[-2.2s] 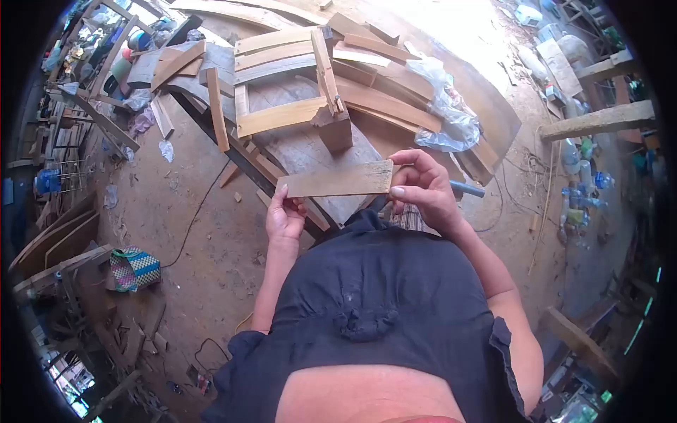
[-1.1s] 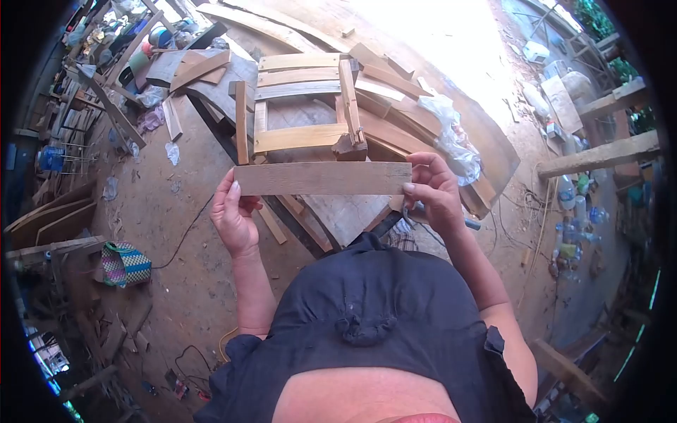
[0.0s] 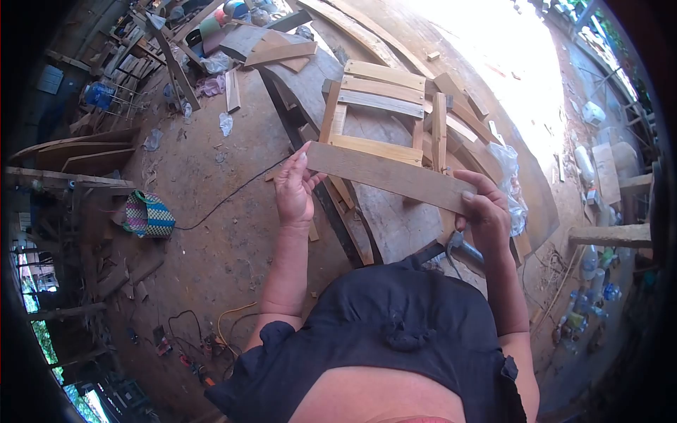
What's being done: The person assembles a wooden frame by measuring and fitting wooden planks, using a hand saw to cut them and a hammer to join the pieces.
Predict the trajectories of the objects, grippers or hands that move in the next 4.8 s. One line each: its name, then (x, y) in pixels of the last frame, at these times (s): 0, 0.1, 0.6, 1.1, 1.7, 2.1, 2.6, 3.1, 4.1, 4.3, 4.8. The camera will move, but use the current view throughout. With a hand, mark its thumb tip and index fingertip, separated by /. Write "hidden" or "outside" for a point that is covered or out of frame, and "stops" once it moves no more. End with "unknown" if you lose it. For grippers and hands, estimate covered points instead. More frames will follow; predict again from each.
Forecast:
left hand: (300, 157)/(309, 145) (303, 157)/(312, 144) (309, 152)/(316, 140) (310, 154)/(314, 140) (309, 152)/(315, 139) (307, 148)/(315, 138) (308, 150)/(315, 138) (309, 153)/(315, 141) (309, 146)/(316, 139) stops
right hand: (470, 196)/(458, 175) (471, 196)/(458, 176) (462, 187)/(455, 174) (461, 185)/(453, 175) (460, 181)/(452, 178) (460, 178)/(452, 180) (460, 181)/(452, 179) (461, 180)/(454, 182) (459, 174)/(454, 181) stops

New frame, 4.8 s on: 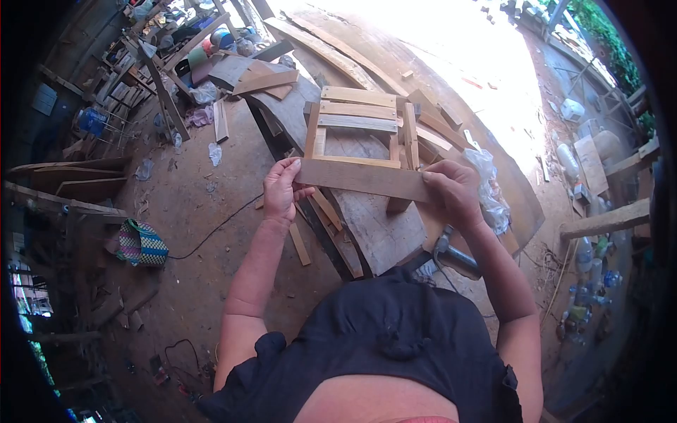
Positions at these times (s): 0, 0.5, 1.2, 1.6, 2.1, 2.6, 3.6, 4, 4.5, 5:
flat brown wooden slat: (367, 179) (398, 245) (425, 254) (426, 262) (422, 258) (399, 256) (397, 253) (396, 257) (405, 253) (412, 240)
narrow hand saw with reddish handle: hidden hidden hidden hidden hidden hidden (497, 179) (523, 190) (505, 227) (466, 240)
left hand: (295, 163)/(299, 161) (295, 159)/(305, 161) (348, 237)/(350, 227) (439, 278)/(446, 251) (443, 269)/(445, 244) (414, 264)/(409, 240) (416, 256)/(407, 234) (417, 256)/(408, 234) (431, 253)/(425, 231) (437, 242)/(436, 219)
right hand: (428, 176)/(423, 179) (472, 229)/(467, 226) (475, 251)/(470, 251) (462, 255)/(459, 256) (499, 216)/(496, 208) (477, 192)/(486, 182) (500, 201)/(506, 198) (520, 206)/(521, 206) (503, 253)/(499, 245) (467, 278)/(468, 265)

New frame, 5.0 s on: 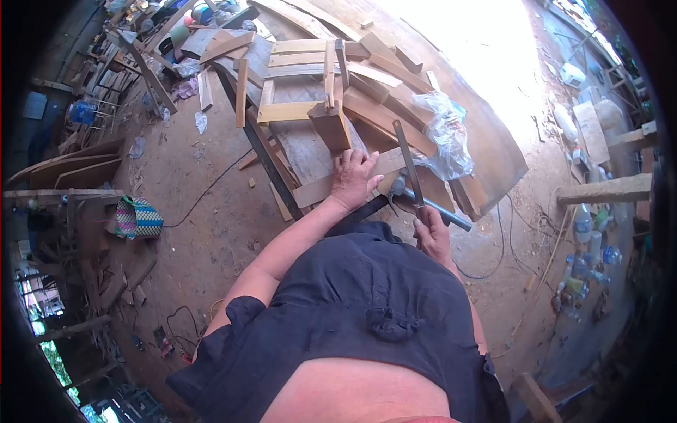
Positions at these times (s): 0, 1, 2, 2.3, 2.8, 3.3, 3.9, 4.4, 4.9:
flat brown wooden slat: (350, 178) (343, 176) (312, 173) (264, 154) (261, 123) (277, 106) (281, 112) stops
narrow hand saw with reddish handle: (414, 178) (422, 152) (403, 157) (386, 156) (405, 139) (387, 81) (354, 53) (349, 47) (350, 45)
left hand: (379, 180)/(377, 155) (370, 185)/(368, 153) (272, 170)/(275, 169) (222, 151)/(226, 144) (218, 126)/(221, 119) (231, 106)/(234, 100) (239, 113)/(241, 108) (244, 112)/(244, 112) (250, 114)/(252, 114)
right hand: (417, 222)/(418, 207) (419, 181)/(418, 179) (393, 175)/(394, 171) (375, 174)/(378, 169) (397, 152)/(397, 149) (367, 102)/(371, 99) (335, 101)/(343, 95) stops

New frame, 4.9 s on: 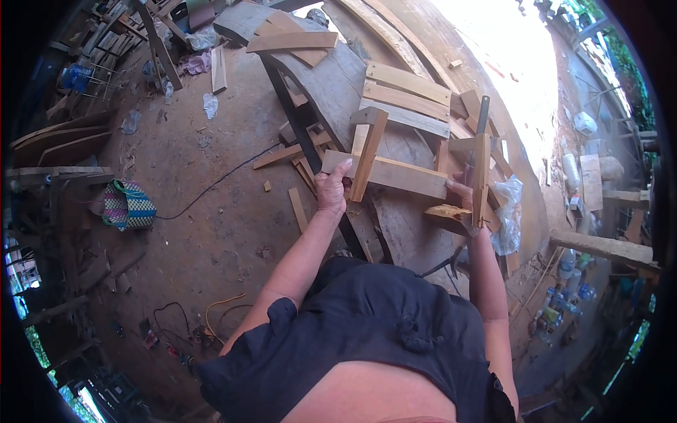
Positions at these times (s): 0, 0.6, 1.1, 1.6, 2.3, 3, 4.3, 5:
flat brown wooden slat: (385, 173) (390, 176) (390, 177) (387, 174) (384, 173) (400, 179) (394, 280) (408, 279)
narrow hand saw with reddish handle: (482, 127) (482, 128) (484, 128) (483, 127) (481, 125) (489, 163) (485, 196) (485, 196)
left hand: (346, 163)/(346, 160) (347, 159)/(346, 159) (343, 157)/(343, 161) (344, 159)/(335, 155) (348, 155)/(348, 159) (350, 157)/(349, 160) (334, 286)/(333, 286) (354, 281)/(354, 281)
right hand: (451, 179)/(457, 174) (451, 182)/(458, 177) (452, 183)/(457, 179) (449, 182)/(456, 178) (450, 182)/(454, 179) (467, 187)/(472, 186) (540, 235)/(538, 233) (520, 213)/(519, 211)

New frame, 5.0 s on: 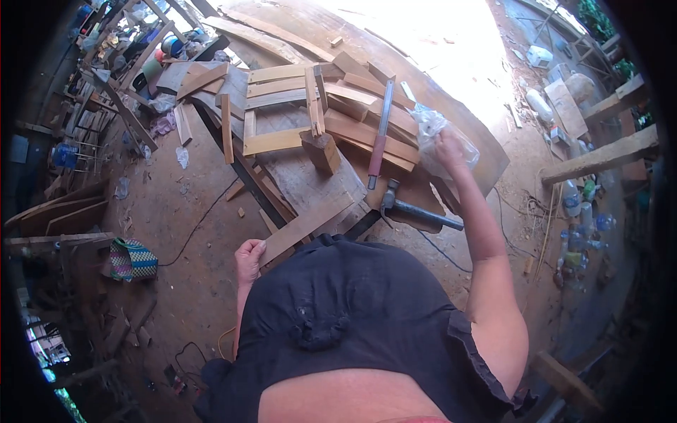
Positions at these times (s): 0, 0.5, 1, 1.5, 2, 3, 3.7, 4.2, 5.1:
flat brown wooden slat: (305, 225) (305, 217) (318, 204) (329, 192) (320, 196) (320, 196) (320, 196) (321, 196) (220, 177)
red and white marker pen: hidden hidden (457, 129) (434, 156) (324, 213) (308, 212) (345, 213) (397, 172) (392, 186)
red marker cap: hidden hidden hidden (465, 163) (355, 211) (318, 192) (223, 214) (273, 228) (194, 212)
left hand: (263, 242)/(264, 242) (269, 226)/(272, 229) (283, 215)/(285, 218) (293, 204)/(286, 204) (269, 206)/(265, 201) (278, 233)/(283, 219) (216, 206)/(223, 209) (284, 224)/(282, 227) (187, 200)/(189, 201)
right hand: (435, 134)/(438, 135) (443, 146)/(451, 143) (459, 125)/(459, 127) (471, 163)/(464, 160) (361, 205)/(354, 202) (299, 217)/(299, 210) (339, 223)/(341, 219) (380, 175)/(384, 164) (370, 184)/(371, 176)

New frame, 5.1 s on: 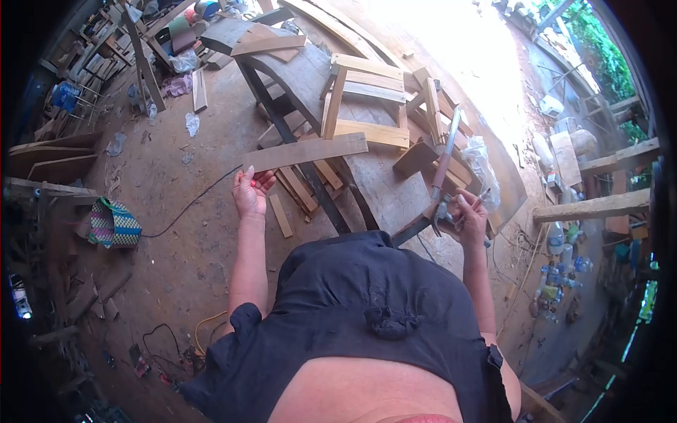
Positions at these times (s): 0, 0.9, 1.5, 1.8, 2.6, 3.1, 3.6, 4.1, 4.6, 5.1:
flat brown wooden slat: (305, 151) (359, 135) (372, 133) stops
red and white marker pen: (477, 201) hidden hidden (447, 137) (443, 136) (444, 135) hidden hidden hidden hidden
red marker cap: (254, 183) (303, 144) (316, 132) hidden hidden hidden hidden hidden hidden hidden
left hand: (249, 168)/(251, 168) (308, 134)/(309, 133) (328, 126)/(323, 119) (335, 124)/(329, 116) (330, 120)/(327, 116) (327, 121)/(324, 123) (328, 122)/(326, 120) (329, 122)/(327, 118) (328, 122)/(327, 117) (332, 139)/(334, 126)
right hand: (461, 196)/(458, 189) (419, 134)/(415, 132) (428, 138)/(426, 135) (430, 139)/(429, 135) (428, 141)/(427, 137) (428, 138)/(428, 133) (416, 130)/(419, 129) stops

